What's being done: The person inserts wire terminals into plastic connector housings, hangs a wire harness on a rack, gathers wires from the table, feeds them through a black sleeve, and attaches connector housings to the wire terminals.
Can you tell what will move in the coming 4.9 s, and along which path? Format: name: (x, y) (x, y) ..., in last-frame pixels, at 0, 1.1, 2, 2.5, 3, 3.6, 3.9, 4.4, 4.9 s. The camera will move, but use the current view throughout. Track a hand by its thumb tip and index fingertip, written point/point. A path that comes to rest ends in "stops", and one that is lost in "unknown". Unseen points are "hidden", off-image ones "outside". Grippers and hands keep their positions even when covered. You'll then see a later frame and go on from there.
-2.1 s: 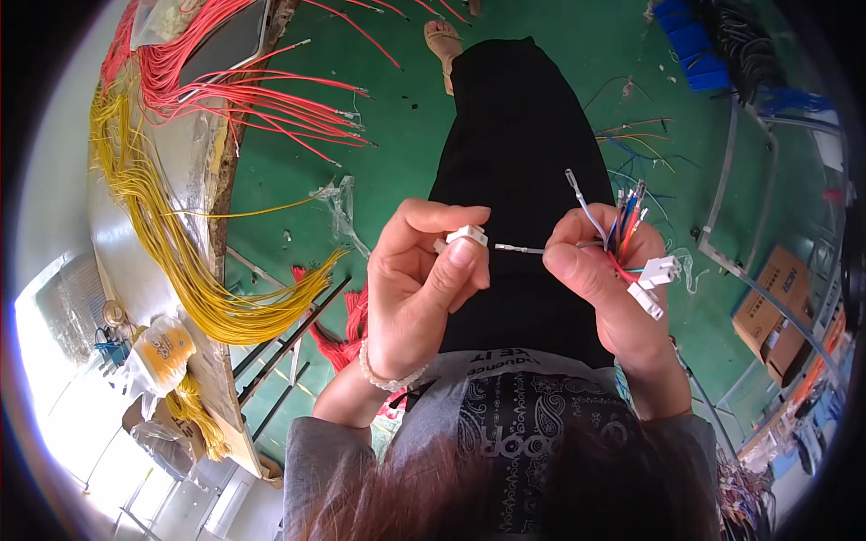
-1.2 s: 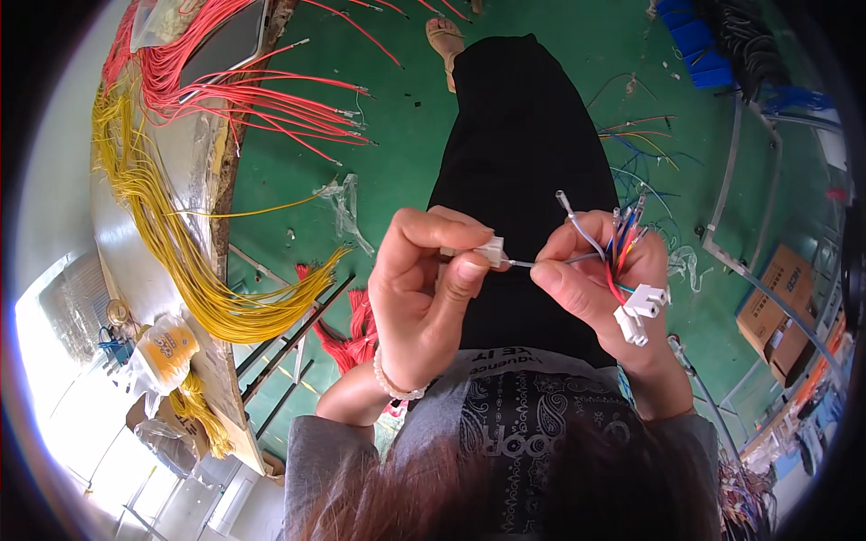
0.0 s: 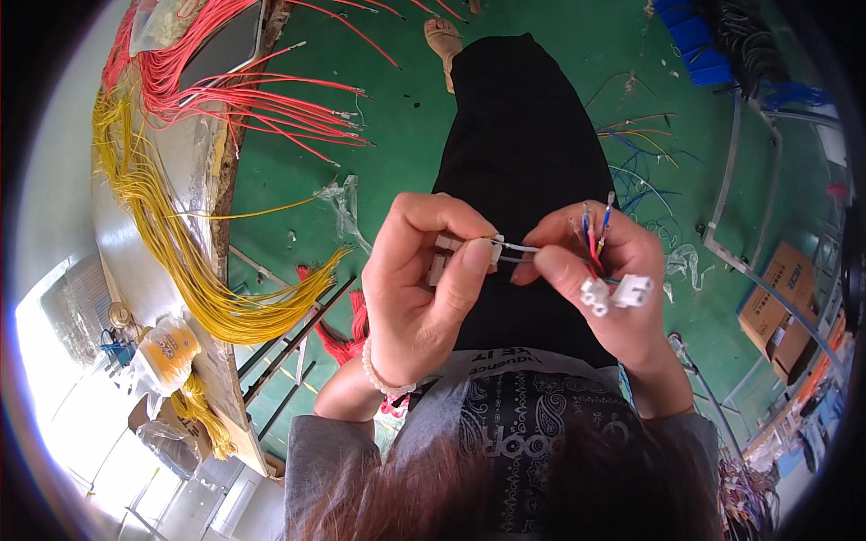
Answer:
multicolored wire harness: (593, 257) (596, 252) (556, 268) (538, 255) (544, 249) (553, 254) (554, 255) (549, 258) (539, 268)
white plastic connector housing: (492, 250) (507, 259) (452, 339) (441, 332) (448, 322) hidden hidden hidden hidden
left hand: (487, 249)/(474, 227) (498, 262)/(494, 246) (543, 252)/(547, 235) (491, 212)/(486, 212) (496, 230)/(491, 219) (496, 245)/(494, 227) (502, 248)/(497, 224) (494, 259)/(495, 241) (463, 236)/(449, 234)
right hand: (539, 251)/(545, 250) (540, 237)/(533, 242) (521, 290)/(497, 297) (545, 266)/(524, 240) (548, 249)/(543, 251) (541, 258)/(545, 250) (550, 253)/(547, 248) (539, 259)/(531, 259) (513, 277)/(526, 264)

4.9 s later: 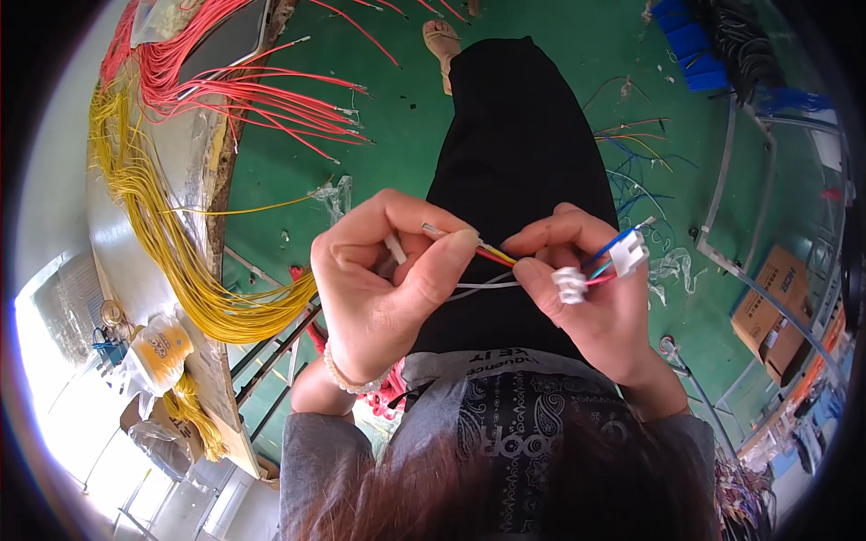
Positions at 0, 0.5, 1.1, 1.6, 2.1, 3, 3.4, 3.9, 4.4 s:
multicolored wire harness: (541, 266) (538, 246) (545, 248) (551, 254) (550, 260) (557, 264) (557, 259) (553, 269) (545, 272)
white plastic connector housing: hidden (435, 233) (454, 257) (463, 269) (464, 287) (474, 281) (466, 277) (451, 292) (448, 306)
white plastic connector housing: hidden (423, 191) (433, 190) (441, 204) (449, 217) (461, 236) (461, 224) (476, 240) (475, 245)
left hand: (466, 233)/(452, 231) (419, 192)/(434, 159) (412, 179)/(439, 159) (419, 191)/(455, 185) (443, 216)/(445, 185) (444, 223)/(454, 215) (456, 231)/(447, 214) (469, 243)/(462, 235) (475, 252)/(453, 239)
right hand: (515, 276)/(527, 262) (515, 248)/(514, 243) (529, 246)/(522, 256) (539, 249)/(528, 265) (537, 248)/(533, 275) (538, 244)/(528, 266) (546, 247)/(542, 276) (529, 263)/(529, 284) (517, 268)/(517, 286)

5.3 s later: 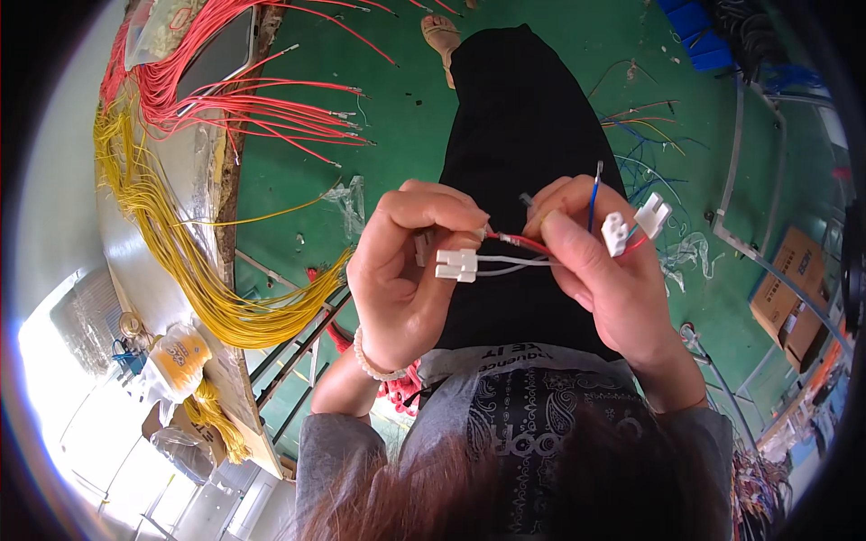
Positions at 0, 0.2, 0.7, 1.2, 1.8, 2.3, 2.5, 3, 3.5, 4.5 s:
multicolored wire harness: (555, 250) (548, 246) (541, 273) (543, 272) (540, 267) (541, 270) (544, 237) (537, 232) (543, 211) (536, 235)
white plastic connector housing: (456, 265) (452, 258) (439, 308) (446, 293) (442, 286) (442, 297) (434, 257) (425, 234) (428, 173) (426, 191)
white plastic connector housing: (478, 233) (468, 222) (473, 233) (481, 247) (486, 247) (484, 230) (484, 223) (465, 198) (510, 125) (522, 137)
left hand: (470, 233)/(462, 214) (465, 224)/(468, 201) (472, 238)/(472, 214) (476, 251)/(472, 234) (476, 247)/(486, 234) (485, 253)/(492, 238) (481, 228)/(480, 213) (458, 203)/(461, 188) (435, 186)/(453, 145) (510, 211)/(513, 192)
right hand: (555, 218)/(545, 233) (558, 213)/(543, 233) (528, 237)/(532, 269) (524, 242)/(546, 263) (507, 249)/(526, 256) (515, 260)/(532, 262) (532, 225)/(522, 243) (530, 245)/(529, 183) (539, 231)/(546, 178) (549, 208)/(539, 199)

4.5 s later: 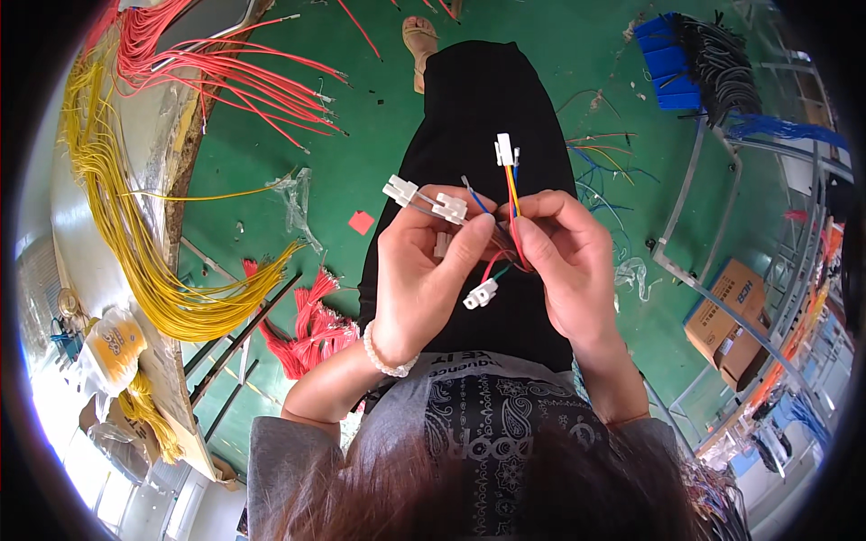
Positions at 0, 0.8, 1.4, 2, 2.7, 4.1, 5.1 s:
multicolored wire harness: (505, 246) (501, 251) (495, 265) (488, 266) (509, 251) (498, 333) (464, 300)
white plastic connector housing: (399, 191) (402, 201) (409, 217) (394, 220) (369, 224) (374, 322) (371, 278)
white plastic connector housing: (505, 150) (496, 174) (465, 226) (452, 224) (495, 141) (407, 348) (403, 265)
white plastic connector housing: (442, 245) (442, 246) (438, 254) (429, 259) (435, 259) (375, 221) (258, 108)
left hand: (483, 221)/(485, 203) (484, 217)/(486, 185) (484, 236)/(476, 173) (473, 235)/(448, 174) (452, 263)/(475, 214) (380, 231)/(385, 188) (248, 109)/(262, 74)
right hand: (522, 222)/(512, 212) (523, 222)/(510, 223) (503, 241)/(503, 236) (494, 257)/(504, 249) (548, 192)/(529, 202) (488, 263)/(478, 269) (477, 254)/(465, 259)

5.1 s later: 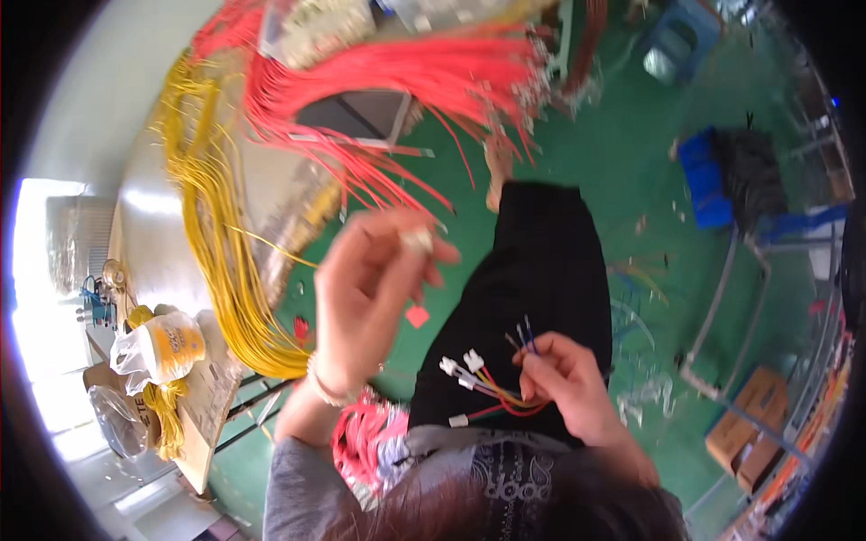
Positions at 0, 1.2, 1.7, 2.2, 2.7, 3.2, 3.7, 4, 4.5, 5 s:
multicolored wire harness: (514, 390) (506, 338) (520, 352) (550, 389) (556, 388) (558, 384) (559, 383) (551, 383) stops
white plastic connector housing: (448, 365) (444, 311) (446, 316) hidden hidden hidden hidden hidden hidden hidden
white plastic connector housing: (474, 360) (469, 302) (468, 313) hidden hidden hidden hidden hidden hidden hidden
white three-slot connector housing: hidden hidden hidden (505, 326) (509, 347) (515, 351) (530, 359) (515, 347) (523, 354) (525, 353)
left hand: (411, 240)/(420, 216) (329, 18)/(323, 10) (340, 138)/(321, 155) (510, 333)/(514, 320) (521, 360)/(520, 334) (522, 359)/(529, 331) (528, 362)/(542, 339) (505, 339)/(507, 335) (512, 351)/(517, 338) (522, 355)/(522, 344)
right hand: (529, 358)/(519, 361) (523, 305)/(514, 305) (538, 314)/(525, 325) (552, 361)/(548, 360) (556, 366)/(554, 367) (556, 361)/(555, 364) (554, 360)/(550, 363) (552, 370)/(553, 373) (550, 370)/(556, 377) (545, 371)/(549, 376)

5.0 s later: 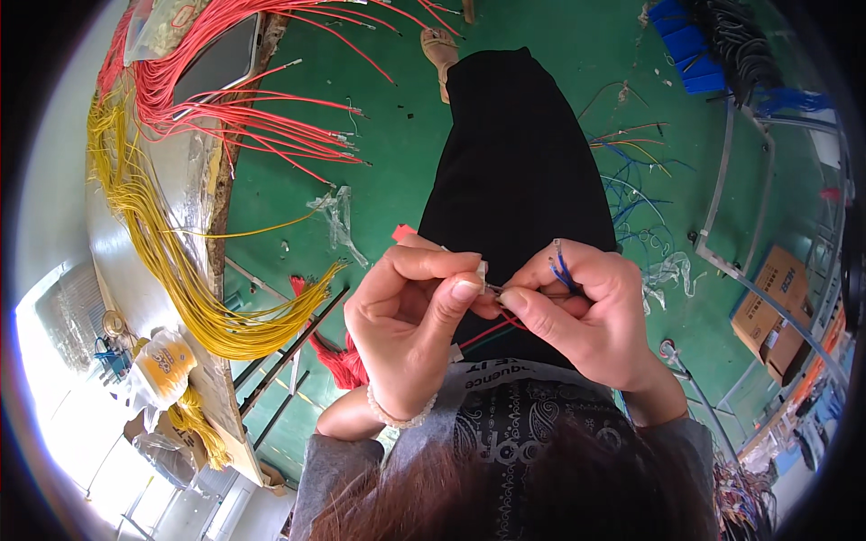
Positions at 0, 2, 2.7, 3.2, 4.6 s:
multicolored wire harness: (521, 308) (521, 305) (518, 305) (510, 277) (504, 295)
left hand: (474, 280)/(473, 263) (468, 269)/(475, 246) (475, 272)/(481, 262) (457, 257)/(466, 246) (460, 267)/(471, 251)
right hand: (515, 296)/(524, 300) (534, 292)/(547, 297) (523, 305)/(545, 303) (568, 242)/(542, 265) (535, 277)/(542, 277)

